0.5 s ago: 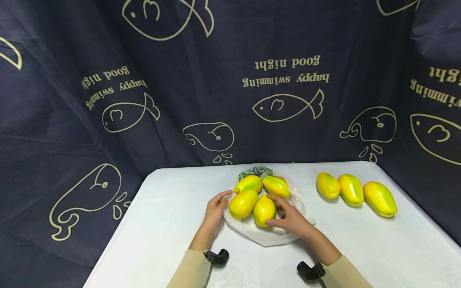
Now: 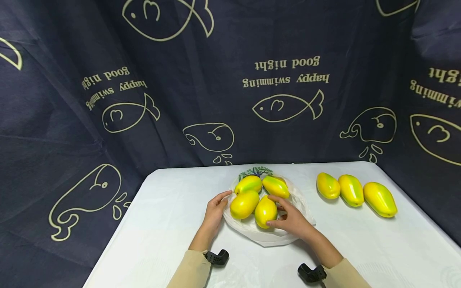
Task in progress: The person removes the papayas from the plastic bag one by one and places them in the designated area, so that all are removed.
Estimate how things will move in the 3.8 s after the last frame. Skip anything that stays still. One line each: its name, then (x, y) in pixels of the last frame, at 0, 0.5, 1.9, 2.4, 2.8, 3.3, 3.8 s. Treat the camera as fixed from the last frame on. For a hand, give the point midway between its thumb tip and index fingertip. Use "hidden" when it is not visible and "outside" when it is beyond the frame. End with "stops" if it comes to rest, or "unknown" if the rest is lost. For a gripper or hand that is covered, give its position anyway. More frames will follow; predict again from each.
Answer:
yellow papaya: (266, 211) (273, 209) (315, 203) (331, 205) (342, 208) (351, 211) (354, 215)
right hand: (268, 210) (275, 208) (320, 202) (337, 203) (347, 207) (356, 210) (360, 212)

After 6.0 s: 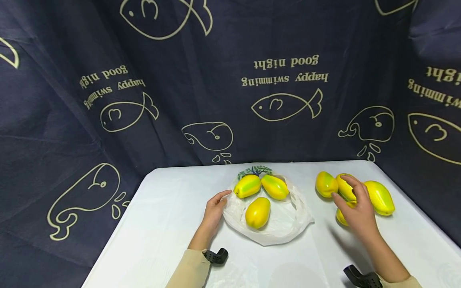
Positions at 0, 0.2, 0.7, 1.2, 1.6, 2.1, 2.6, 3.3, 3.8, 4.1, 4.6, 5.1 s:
left hand: (228, 197) (229, 196) (229, 196) (229, 197) (229, 196) (229, 196) (228, 196) (232, 185) (253, 195) (259, 203) (262, 210) (262, 210)
right hand: (340, 186) (330, 185) (309, 183) (299, 186) (299, 190) (300, 194) stops

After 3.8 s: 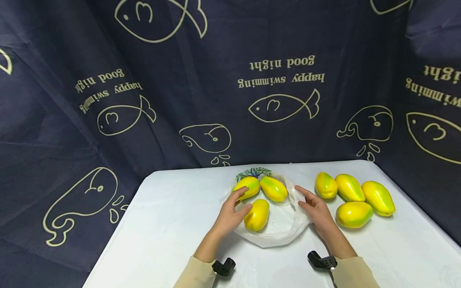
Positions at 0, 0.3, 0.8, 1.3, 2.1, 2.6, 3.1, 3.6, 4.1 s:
yellow papaya: (256, 215) (256, 215) (256, 215) (257, 215) (254, 208) (230, 187) (208, 180) (193, 182) (188, 190)
left hand: (251, 197) (257, 205) (260, 212) (260, 212) (255, 204) (228, 185) (205, 181) (189, 182) (186, 189)

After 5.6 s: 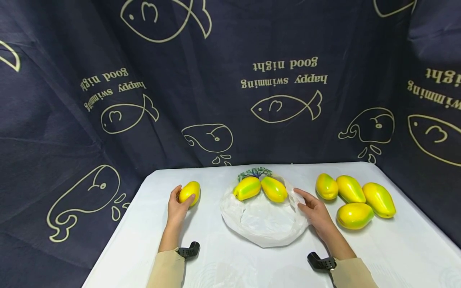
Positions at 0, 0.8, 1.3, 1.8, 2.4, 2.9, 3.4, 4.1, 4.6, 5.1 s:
yellow-green papaya: (247, 188) (247, 188) (247, 188) (248, 188) (249, 188) (250, 187) (250, 188) (250, 187) (240, 178) (221, 174)
left hand: (186, 191) (198, 180) (235, 180) (248, 183) (248, 186) (247, 189) (248, 189) (246, 188) (235, 180) (216, 177)

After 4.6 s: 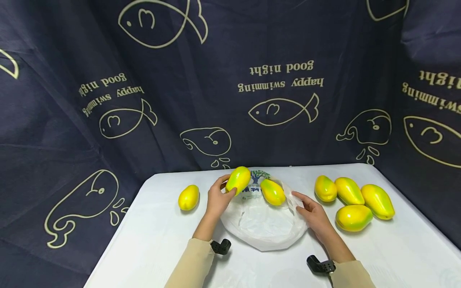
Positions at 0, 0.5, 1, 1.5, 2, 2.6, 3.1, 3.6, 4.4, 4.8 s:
yellow-green papaya: (238, 181) (219, 177) (216, 185) (215, 191) (213, 192) (214, 192) (209, 192) stops
left hand: (234, 182) (215, 180) (211, 187) (211, 193) (209, 194) (209, 193) (209, 186) (219, 179) (247, 176) (260, 181)

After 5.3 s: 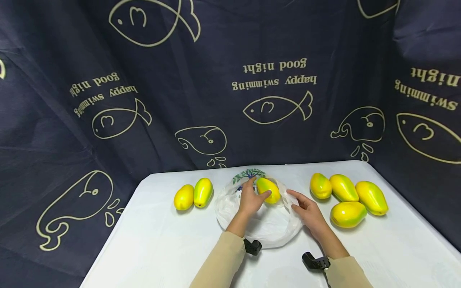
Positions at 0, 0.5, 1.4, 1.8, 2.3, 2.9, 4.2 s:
yellow-green papaya: (268, 190) (268, 191) (268, 191) (266, 190) (259, 187) (241, 191) (203, 208)
left hand: (264, 185) (267, 187) (268, 188) (267, 187) (259, 186) (240, 190) (201, 208)

